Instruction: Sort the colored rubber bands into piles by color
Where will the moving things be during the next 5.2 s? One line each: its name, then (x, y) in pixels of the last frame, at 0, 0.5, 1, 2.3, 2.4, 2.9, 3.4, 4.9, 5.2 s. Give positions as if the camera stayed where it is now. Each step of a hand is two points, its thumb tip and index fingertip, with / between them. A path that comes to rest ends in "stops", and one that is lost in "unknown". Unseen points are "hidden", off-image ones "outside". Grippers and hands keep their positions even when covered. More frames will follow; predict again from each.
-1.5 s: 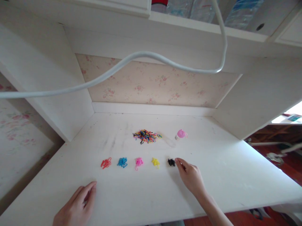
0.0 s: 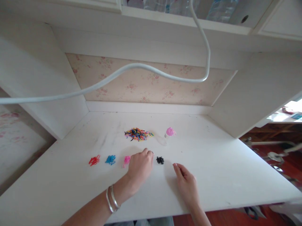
black rubber band: (153, 153) (157, 160) hidden hidden hidden hidden hidden hidden hidden
black rubber band: hidden hidden hidden hidden (133, 141) (160, 152) (165, 164) stops
pink rubber band: hidden hidden hidden hidden hidden (145, 148) (145, 148) (122, 158) (121, 159)
left hand: (152, 154)/(150, 158) (155, 163)/(154, 167) (94, 180)/(83, 199) (87, 182)/(79, 200) (86, 182)/(79, 200) (89, 183)/(82, 200) (98, 180)/(89, 196) (120, 160)/(123, 162) (118, 161)/(121, 163)

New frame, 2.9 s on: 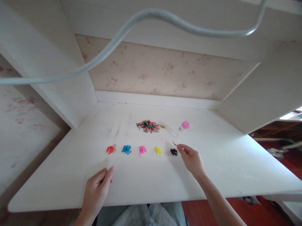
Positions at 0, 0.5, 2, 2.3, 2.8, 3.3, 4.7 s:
black rubber band: (175, 144) (179, 155) stops
pink rubber band: (163, 139) (163, 139) (141, 149) (140, 150) hidden hidden hidden
left hand: (113, 170)/(108, 185) (120, 168)/(113, 182) (139, 151)/(140, 152) (137, 152)/(139, 153) (117, 167)/(119, 165) (112, 172)/(115, 169) (117, 173)/(119, 170)
right hand: (178, 146)/(176, 148) (184, 154)/(181, 154) (184, 155)/(182, 156) (184, 155)/(182, 156) (183, 152)/(183, 153) (155, 134)/(155, 135) (161, 132)/(161, 137)

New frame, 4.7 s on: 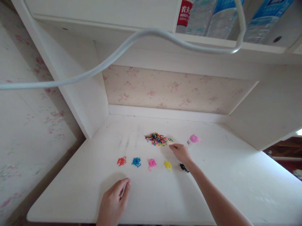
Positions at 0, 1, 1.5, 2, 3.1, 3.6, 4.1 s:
pink rubber band: hidden hidden hidden (156, 139) (154, 141) (155, 158) hidden
left hand: (130, 186)/(131, 182) (141, 173)/(141, 173) (159, 143)/(156, 145) (158, 139)/(156, 141) (155, 140)/(153, 145) (155, 157)/(151, 162) (123, 173)/(123, 175)
right hand: (170, 145)/(170, 150) (201, 180)/(199, 182) unknown

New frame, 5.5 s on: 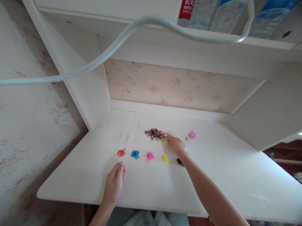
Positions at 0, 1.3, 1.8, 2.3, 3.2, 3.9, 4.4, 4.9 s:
pink rubber band: hidden (169, 138) (153, 150) (152, 156) hidden hidden hidden hidden
pink rubber band: hidden hidden hidden hidden hidden (146, 130) (144, 129) (154, 155)
left hand: (123, 164)/(124, 174) (124, 164)/(124, 174) (124, 164)/(125, 174) (125, 165)/(125, 175) (146, 134)/(146, 135) (146, 130)/(145, 131) (145, 129)/(143, 131) (153, 155)/(152, 156)
right hand: (168, 139)/(167, 138) (171, 138)/(170, 140) (156, 149)/(155, 152) (156, 157)/(154, 162) (180, 176)/(177, 180) stops

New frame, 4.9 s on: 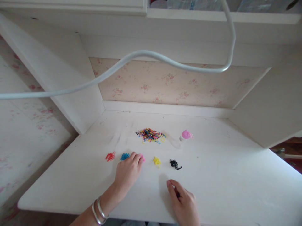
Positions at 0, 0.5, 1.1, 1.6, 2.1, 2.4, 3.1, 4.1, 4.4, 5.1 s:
yellow rubber band: hidden hidden hidden (151, 138) (144, 148) (143, 153) hidden hidden hidden hidden
yellow rubber band: hidden hidden hidden hidden hidden hidden hidden (145, 143) (158, 167) (158, 162)
left hand: (141, 158)/(140, 159) (123, 172)/(123, 175) (115, 182)/(113, 190) (115, 182)/(113, 191) (116, 182)/(114, 190) (116, 183)/(115, 189) (125, 166)/(122, 175) (144, 145)/(145, 147) (155, 171)/(156, 173) (157, 162)/(156, 165)
right hand: (170, 183)/(166, 184) (166, 180)/(164, 184) (148, 142)/(150, 142) (151, 137)/(153, 140) (145, 148)/(145, 153) (145, 153)/(144, 162) (177, 175)/(175, 175) (179, 176)/(175, 176) (179, 176)/(175, 177) (179, 176)/(176, 179)

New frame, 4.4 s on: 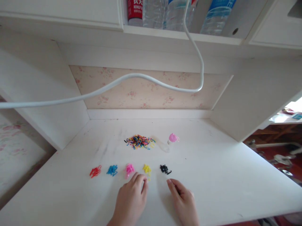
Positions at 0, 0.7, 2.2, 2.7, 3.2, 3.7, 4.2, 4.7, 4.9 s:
yellow rubber band: (147, 176) (147, 170) hidden hidden hidden hidden hidden hidden hidden
yellow rubber band: hidden hidden (148, 154) (148, 177) stops
yellow rubber band: hidden hidden hidden hidden hidden (136, 147) (140, 156) (144, 172) (141, 173)
left hand: (144, 181)/(146, 184) (146, 171)/(146, 174) unknown
right hand: (169, 182)/(166, 184) (168, 183)/(166, 186) (151, 154)/(150, 157) (156, 184)/(155, 183) (164, 190)/(160, 187) (164, 192)/(160, 188) (164, 193)/(159, 190) (163, 193)/(159, 191) (160, 194)/(157, 193)

